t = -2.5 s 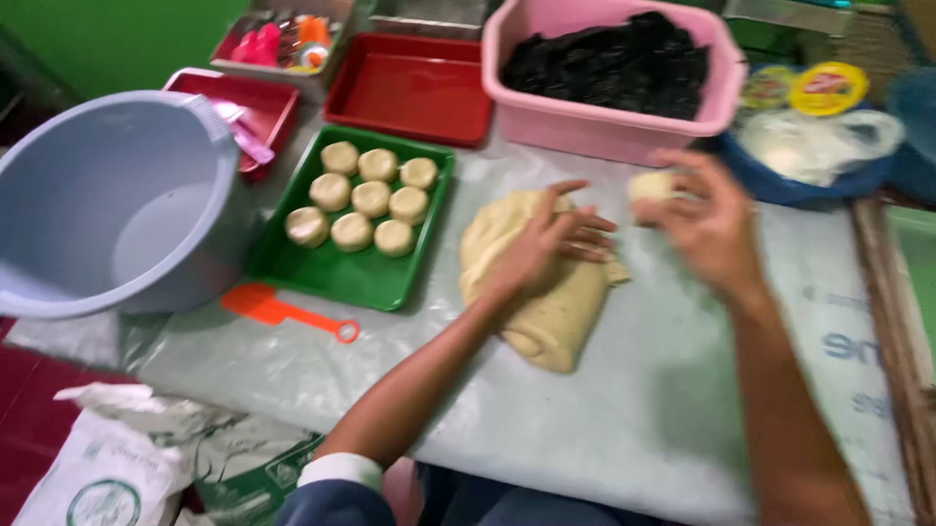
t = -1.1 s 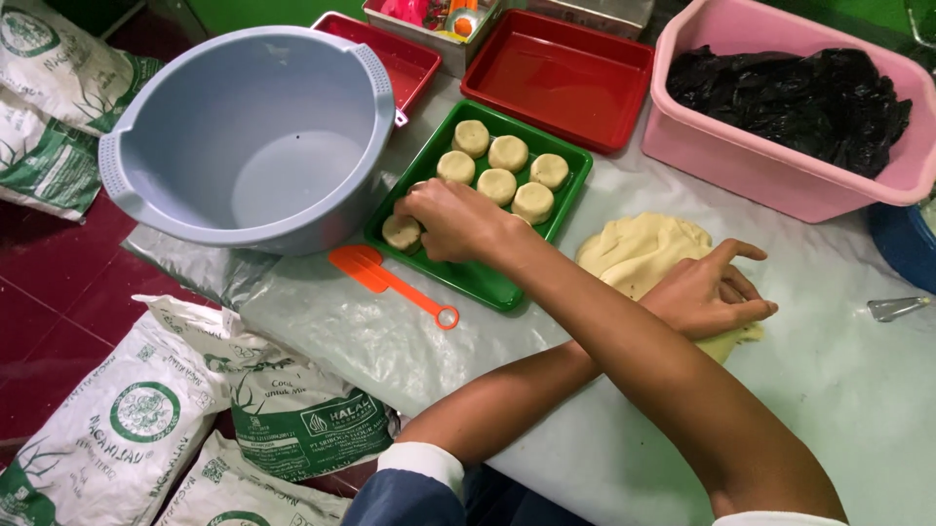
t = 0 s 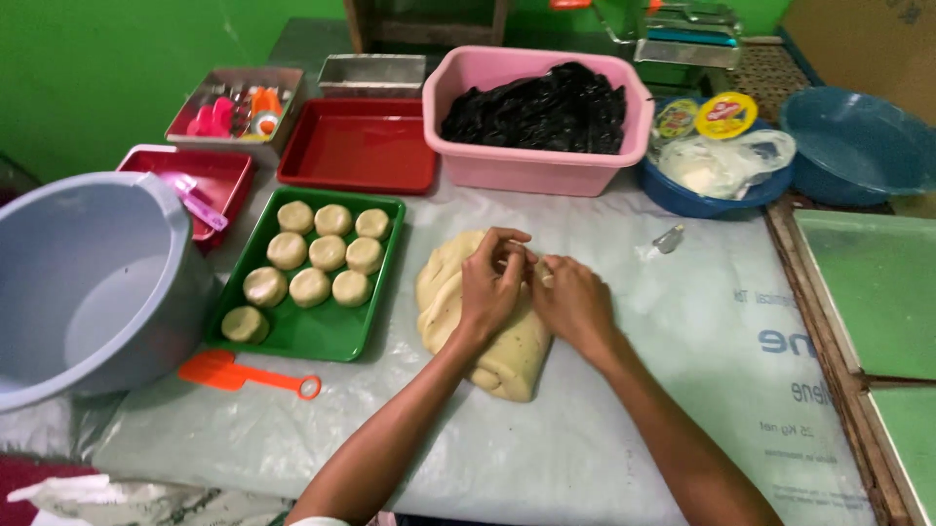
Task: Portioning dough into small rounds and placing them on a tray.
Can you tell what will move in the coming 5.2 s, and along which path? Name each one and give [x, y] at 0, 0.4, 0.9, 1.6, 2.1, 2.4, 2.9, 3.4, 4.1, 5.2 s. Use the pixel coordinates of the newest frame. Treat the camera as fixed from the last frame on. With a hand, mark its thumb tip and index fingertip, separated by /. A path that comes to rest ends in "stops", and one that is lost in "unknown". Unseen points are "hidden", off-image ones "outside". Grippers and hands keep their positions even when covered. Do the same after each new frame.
small dough portion: hidden hidden hidden hidden hidden [562, 276] [582, 270] [604, 269] [587, 257] [562, 270]
left hand: [515, 253]/[526, 241] [524, 253]/[528, 242] [526, 251]/[529, 244] [570, 268]/[551, 227] [565, 266]/[558, 237] [581, 331]/[570, 256] [574, 326]/[559, 305] [561, 307]/[554, 297] [559, 291]/[554, 285] [543, 259]/[539, 268]
right hand: [528, 273]/[542, 273] [531, 276]/[546, 283] [533, 270]/[548, 282] [554, 254]/[552, 283] [567, 247]/[556, 277] [573, 247]/[561, 276] [587, 232]/[577, 265] [602, 232]/[598, 247] [606, 234]/[581, 229] [546, 282]/[537, 254]

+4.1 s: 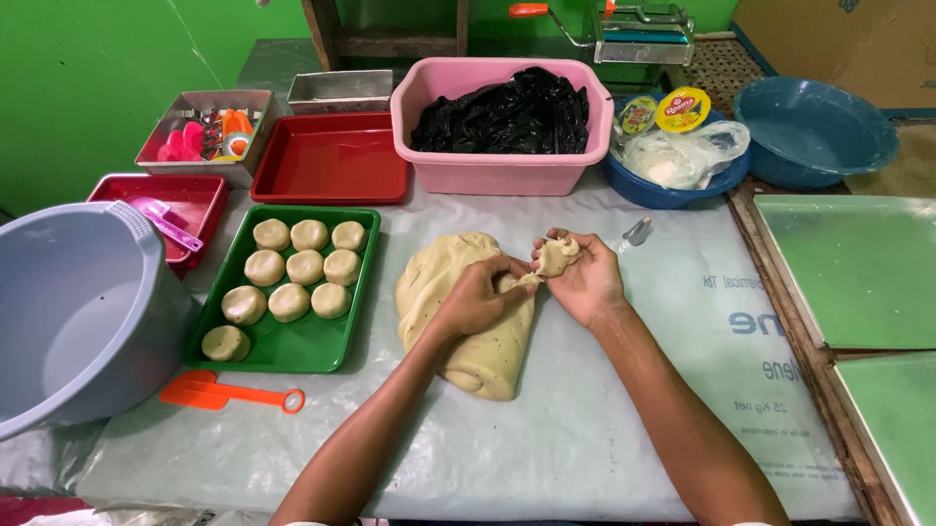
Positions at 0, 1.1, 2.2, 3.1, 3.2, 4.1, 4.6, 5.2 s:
small dough portion: [557, 256] [532, 270] [540, 265] [546, 283] [546, 284] [557, 282] [555, 280] [599, 254]
left hand: [530, 291]/[525, 285] [513, 260]/[509, 269] [504, 257]/[496, 242] [505, 258]/[498, 244] [506, 259]/[499, 245] [512, 265]/[503, 247] [513, 265]/[502, 246] [526, 271]/[511, 245]
right hand: [575, 233]/[551, 228] [516, 283]/[506, 255] [527, 273]/[518, 256] [537, 326]/[517, 272] [540, 325]/[519, 274] [547, 303]/[543, 301] [530, 297]/[535, 291] [594, 236]/[578, 215]

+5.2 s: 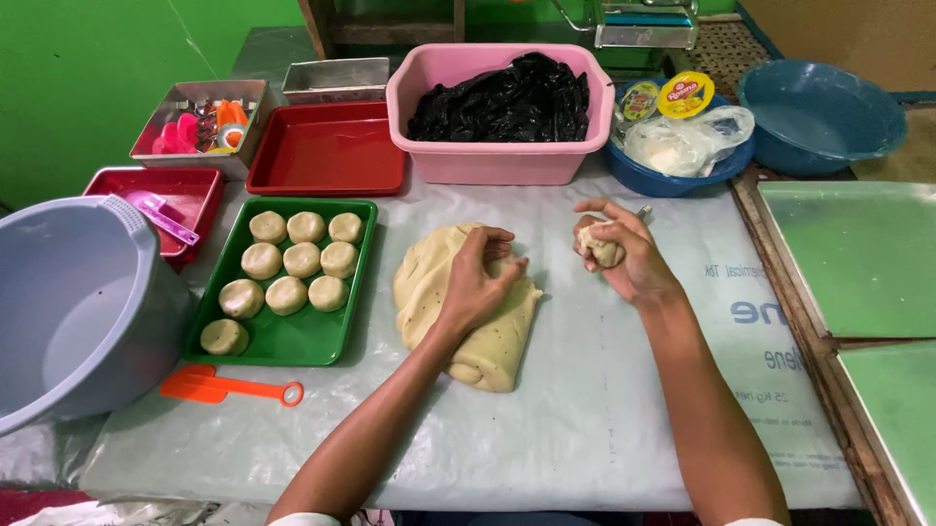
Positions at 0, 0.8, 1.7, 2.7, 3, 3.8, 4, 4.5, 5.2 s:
small dough portion: [598, 244] [585, 252] [604, 250] [564, 264] [548, 288] [587, 271] [579, 265] [584, 256] [574, 259]
right hand: [593, 227]/[576, 206] [581, 200]/[584, 254] [630, 195]/[593, 240] [530, 260]/[549, 283] [525, 301]/[550, 310] [567, 249]/[565, 269] [563, 244]/[539, 248] [583, 238]/[569, 225] [582, 210]/[570, 248]

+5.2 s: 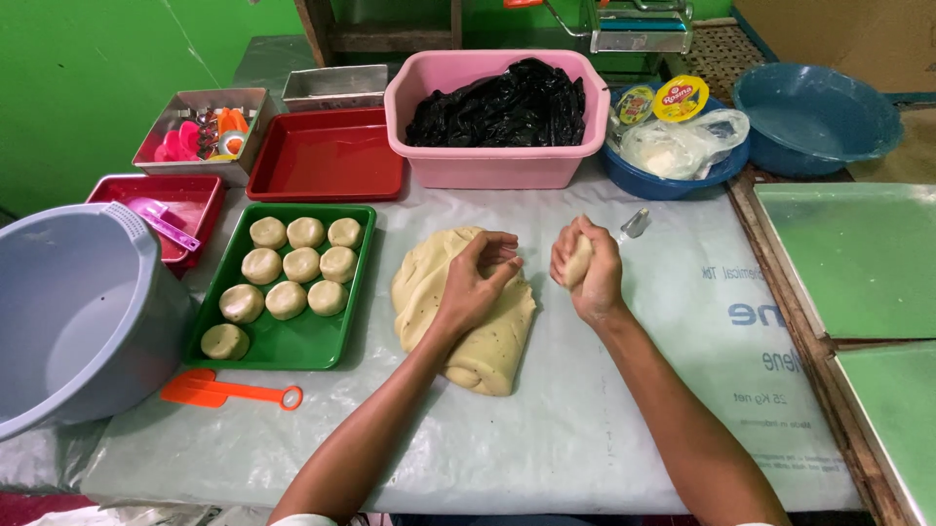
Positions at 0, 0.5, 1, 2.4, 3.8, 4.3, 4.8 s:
small dough portion: [576, 262] [495, 260] [467, 274] [477, 278] [493, 272] [473, 281] [499, 287]
left hand: [520, 263]/[515, 241] [517, 245]/[515, 221] [475, 226]/[479, 286] [491, 240]/[495, 277] [499, 245]/[505, 231] [479, 227]/[479, 289] [478, 235]/[538, 227]
right hand: [584, 212]/[572, 250] [491, 284]/[496, 250] [508, 274]/[510, 218] [515, 280]/[551, 304] [516, 266]/[523, 285] [531, 250]/[529, 282] [481, 288]/[485, 246]

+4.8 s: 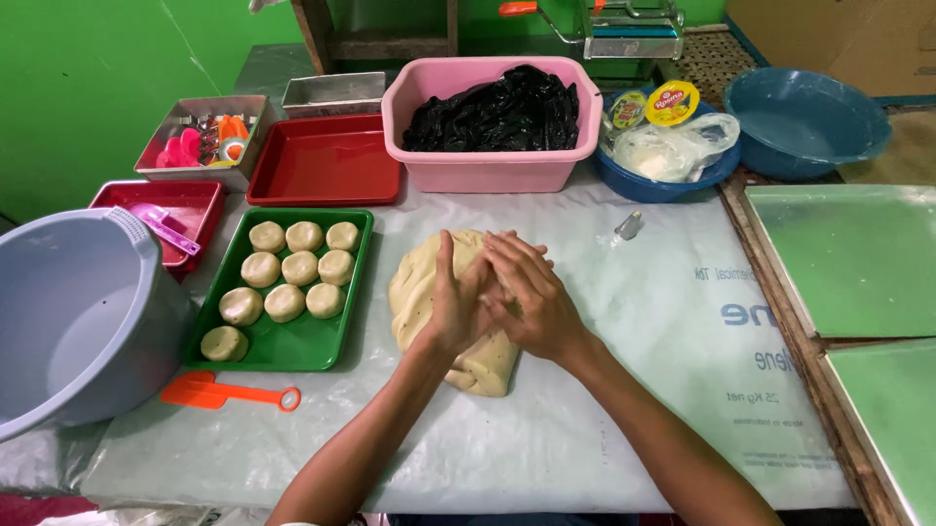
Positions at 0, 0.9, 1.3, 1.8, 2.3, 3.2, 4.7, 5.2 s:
small dough portion: [494, 292] [517, 301] [515, 309] [475, 309] [497, 317] [488, 305] [505, 282] [516, 290]
left hand: [473, 241]/[532, 233] [485, 295]/[517, 225] [554, 308]/[502, 222] [446, 277]/[429, 186] [508, 290]/[471, 202] [479, 259]/[454, 196] [512, 268]/[520, 280] [522, 298]/[492, 242]
right hand: [476, 293]/[481, 252] [533, 281]/[517, 216] [548, 311]/[522, 211] [506, 338]/[473, 243] [524, 292]/[492, 259] [521, 297]/[484, 234] [483, 309]/[488, 240] [490, 314]/[491, 234]

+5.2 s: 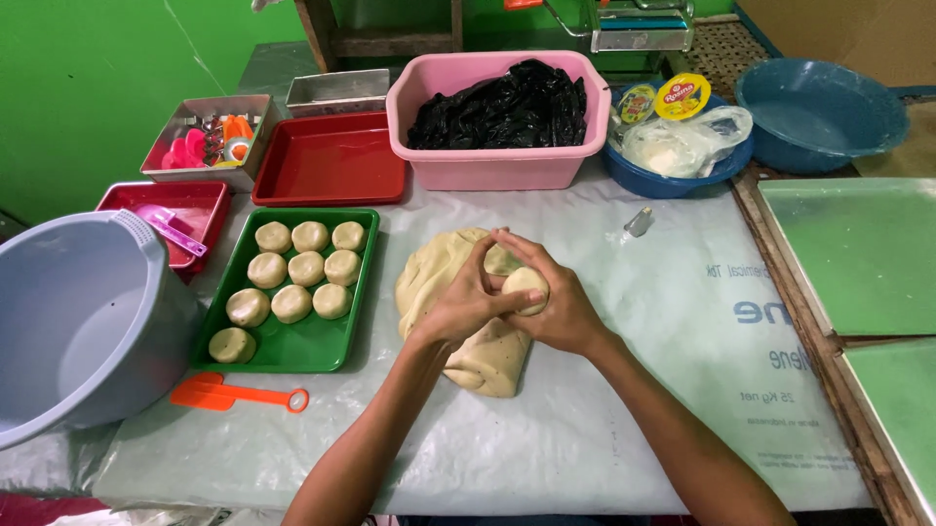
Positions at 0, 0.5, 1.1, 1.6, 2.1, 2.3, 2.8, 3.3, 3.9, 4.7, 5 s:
small dough portion: [524, 289] [519, 288] [524, 280] [535, 282] [515, 280] [516, 284] [524, 286] [525, 288] [525, 284] [508, 276] [504, 282]
left hand: [530, 297]/[499, 239] [526, 277]/[488, 229] [538, 287]/[492, 225] [525, 265]/[506, 243] [517, 257]/[493, 235] [522, 265]/[493, 234] [535, 295]/[504, 239] [533, 281]/[503, 238] [533, 278]/[501, 243] [539, 293]/[526, 263] [537, 304]/[521, 252]
right hand: [497, 314]/[498, 232] [497, 317]/[498, 235] [503, 309]/[503, 241] [507, 288]/[520, 268] [495, 301]/[497, 246] [496, 314]/[492, 249] [506, 307]/[512, 260] [500, 306]/[496, 252] [506, 302]/[502, 265] [513, 284]/[502, 258] [500, 303]/[487, 266]

